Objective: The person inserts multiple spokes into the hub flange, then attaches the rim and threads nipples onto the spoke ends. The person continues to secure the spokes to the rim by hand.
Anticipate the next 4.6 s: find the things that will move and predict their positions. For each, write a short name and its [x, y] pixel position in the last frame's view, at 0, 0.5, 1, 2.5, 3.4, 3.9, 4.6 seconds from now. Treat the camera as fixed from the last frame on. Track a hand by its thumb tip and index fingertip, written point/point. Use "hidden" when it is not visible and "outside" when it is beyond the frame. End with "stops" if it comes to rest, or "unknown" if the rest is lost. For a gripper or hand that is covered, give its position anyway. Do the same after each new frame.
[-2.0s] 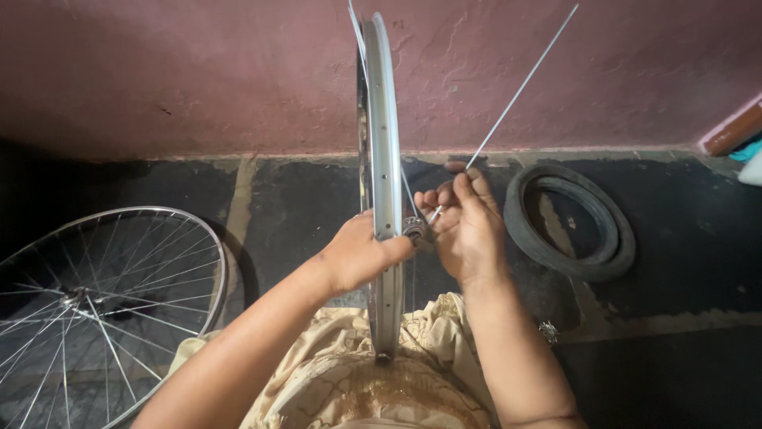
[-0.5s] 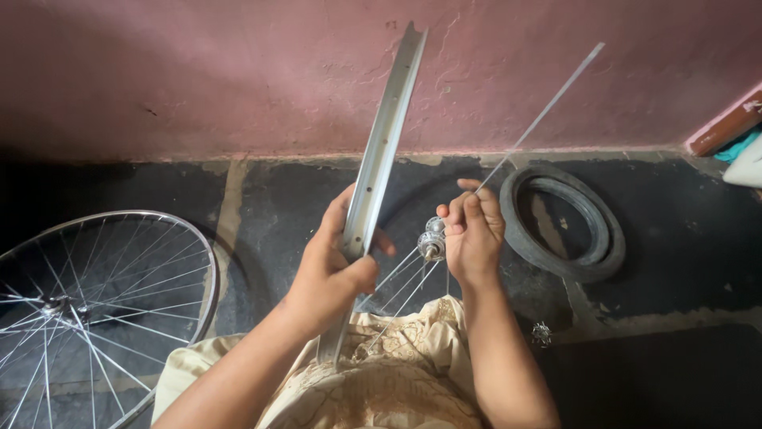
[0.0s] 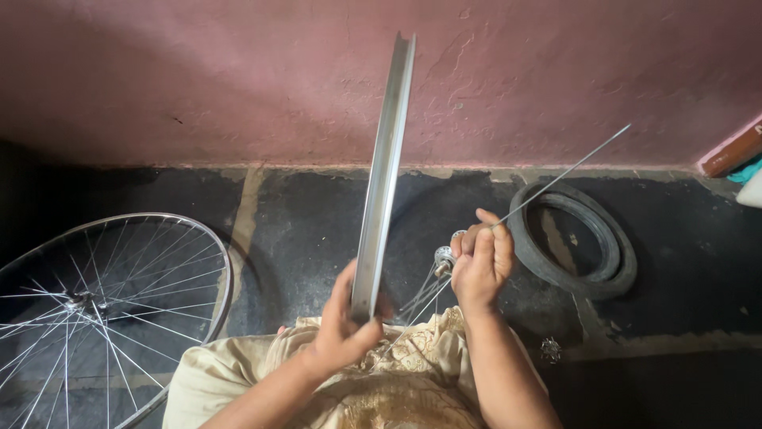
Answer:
silver bicycle rim: [381, 191] [363, 208] [378, 202] [385, 200] [382, 199] [381, 203] [360, 194]
chrome wheel hub with spokes: [445, 260] [448, 260] [443, 239] [440, 282] hidden hidden [385, 311]
thin steel spoke: [550, 185] [546, 200] [548, 108] [433, 207] [419, 205] [415, 201] hidden
left hand: [377, 320]/[365, 255] [377, 267]/[354, 184] [382, 302]/[365, 230] [385, 323]/[357, 256] [383, 335]/[355, 276] [381, 339]/[354, 281] [381, 218]/[383, 201]
right hand: [485, 232]/[481, 217] [482, 240]/[476, 227] [482, 189]/[472, 183] [444, 234]/[437, 218] [441, 233]/[432, 216] [431, 233]/[424, 215] [375, 252]/[367, 236]

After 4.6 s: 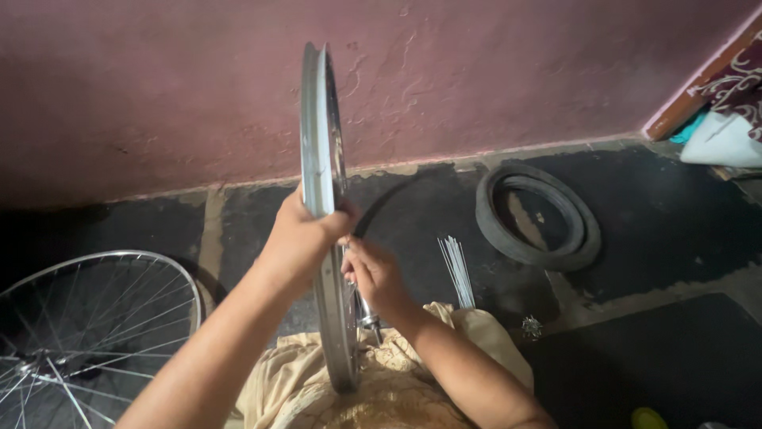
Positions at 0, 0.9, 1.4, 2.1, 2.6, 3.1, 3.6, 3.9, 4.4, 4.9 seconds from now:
silver bicycle rim: [321, 197] [323, 201] [278, 209] [257, 191] [258, 188] [276, 191] [288, 183] [295, 187] [284, 192] [278, 177]
chrome wheel hub with spokes: [368, 315] [346, 287] [317, 291] [323, 271] [316, 253] [324, 249] [331, 244] [333, 251] [334, 285] [329, 289]
small spoke nipple: hidden hidden hidden hidden hidden hidden hidden hidden [267, 219] [252, 221]
left hand: [348, 219]/[347, 200] [344, 247]/[341, 225] [305, 250]/[303, 229] [287, 223]/[285, 203] [289, 224]/[288, 205] [303, 223]/[302, 206] [317, 225]/[316, 204] [323, 239]/[319, 224] [322, 268]/[317, 254] [316, 273]/[316, 250]

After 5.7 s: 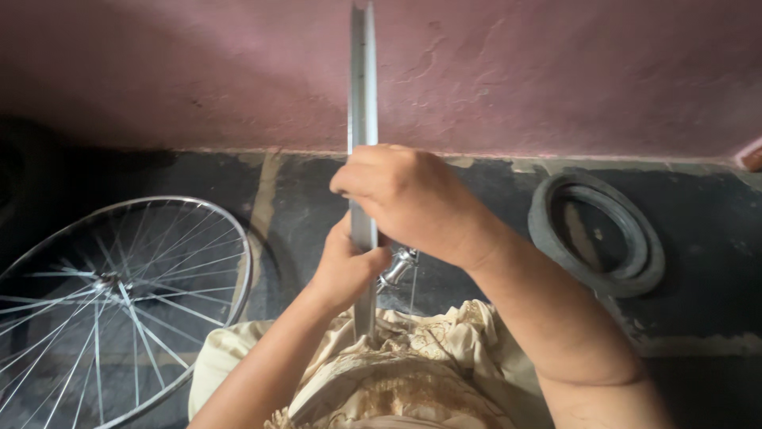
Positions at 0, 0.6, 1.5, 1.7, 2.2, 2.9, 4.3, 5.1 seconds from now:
silver bicycle rim: [363, 133] [363, 153] [362, 166] [361, 168] [355, 188] [352, 178] [329, 201] [326, 190]
chrome wheel hub with spokes: [398, 268] [398, 268] [389, 284] [386, 287] [392, 278] [396, 249] [379, 214] [360, 196]
thin steel spoke: hidden hidden hidden hidden hidden [385, 215] [374, 150] [368, 124]
thin steel spoke: hidden hidden hidden hidden hidden hidden [393, 255] [408, 245]
small spoke nipple: hidden hidden [347, 200] [344, 197] [338, 192] [338, 144] hidden hidden
left hand: [386, 254]/[386, 232] [385, 256]/[384, 240] [395, 252]/[396, 223] [394, 252]/[390, 213] [381, 254]/[388, 224] [374, 212]/[390, 184] [369, 125]/[362, 73] [361, 97]/[357, 83]
right hand: [353, 189]/[342, 188] [348, 196]/[336, 184] [339, 201]/[372, 149] [347, 204]/[367, 152] [362, 206]/[391, 162] [390, 285]/[395, 279] [402, 288]/[395, 286] [434, 270]/[427, 268]

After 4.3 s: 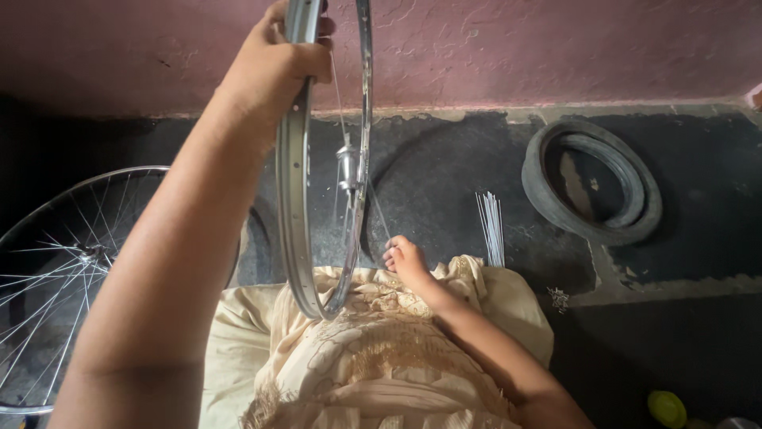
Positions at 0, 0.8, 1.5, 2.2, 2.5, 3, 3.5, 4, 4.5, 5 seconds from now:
silver bicycle rim: [294, 155] [287, 142] [321, 154] [319, 140] [314, 135] [288, 125] [308, 137] [339, 138] [333, 143] [336, 143]
chrome wheel hub with spokes: [348, 167] [337, 152] [349, 134] [352, 149] [346, 147] [342, 147] [345, 154] [363, 172] [359, 162] [367, 170]
thin steel spoke: [338, 98] [327, 68] hidden hidden [334, 60] [321, 64] [334, 84] [341, 97] [349, 112] [357, 129]
thin steel spoke: [381, 214] [396, 204] [375, 166] hidden hidden hidden [389, 177] [378, 234] [380, 211] [366, 194]
left hand: [327, 69]/[319, 10] [314, 36]/[311, 21] [346, 63]/[339, 8] [342, 81]/[333, 11] [337, 81]/[332, 7] [310, 79]/[308, 11] [323, 36]/outside [355, 202]/[321, 130] [354, 220]/[325, 148] [357, 231]/[330, 159]
right hand: [390, 247]/[384, 245] [422, 228]/[415, 226] [381, 193]/[381, 180] [364, 162]/[369, 153] [353, 158]/[362, 152] [361, 156]/[365, 151] [419, 208]/[411, 195] [388, 258]/[378, 251] [392, 232]/[378, 224] [381, 192]/[377, 184]

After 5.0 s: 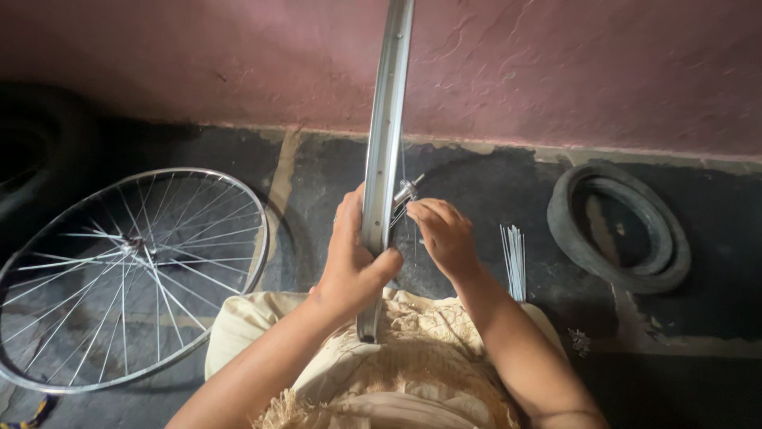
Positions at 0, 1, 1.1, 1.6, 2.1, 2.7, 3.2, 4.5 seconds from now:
silver bicycle rim: [382, 167] [386, 170] [388, 171] [359, 182] [367, 166] [369, 171] [376, 173] [379, 174]
chrome wheel hub with spokes: [405, 194] [418, 190] [416, 193] [411, 206] [430, 191] [420, 192] [401, 196] [398, 198]
thin steel spoke: [404, 155] [415, 153] [414, 153] [420, 138] [425, 124] [418, 119] hidden hidden
left hand: [392, 253]/[375, 181] [391, 258]/[377, 190] [390, 258]/[379, 191] [378, 260]/[378, 220] [383, 236]/[385, 202] [383, 237]/[384, 199] [389, 245]/[384, 198] [393, 251]/[386, 217]
right hand: [413, 216]/[411, 209] [411, 212]/[406, 203] [406, 215]/[403, 205] [439, 241]/[442, 226] [561, 315]/[569, 300] [582, 312]/[587, 311] [464, 232]/[463, 225] [358, 256]/[347, 238]

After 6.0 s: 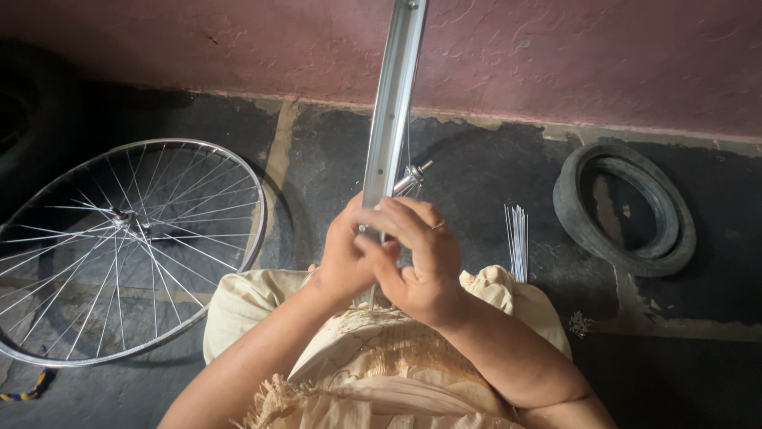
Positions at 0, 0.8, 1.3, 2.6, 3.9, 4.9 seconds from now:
silver bicycle rim: [386, 149] [364, 158] [369, 154] [412, 148] [386, 158] [394, 156]
chrome wheel hub with spokes: [408, 181] [405, 185] [405, 187] [426, 168] [405, 166] [416, 170]
thin steel spoke: [408, 141] [404, 103] [405, 99] hidden hidden hidden
thin steel spoke: hidden hidden hidden [437, 214] [403, 200] [409, 209]
small spoke nipple: [412, 5] hidden hidden [447, 18] [418, 14] [431, 19]
small spoke nipple: [362, 229] [342, 228] [346, 236] hidden hidden hidden
left hand: [396, 240]/[390, 215] [379, 245]/[379, 217] [382, 249]/[383, 223] [414, 224]/[415, 184] [389, 244]/[382, 225] [386, 262]/[398, 222]
right hand: [366, 240]/[392, 209] [458, 165]/[475, 149] [413, 194]/[423, 199] [445, 227]/[438, 231] [399, 187]/[384, 188] [486, 243]/[497, 228]

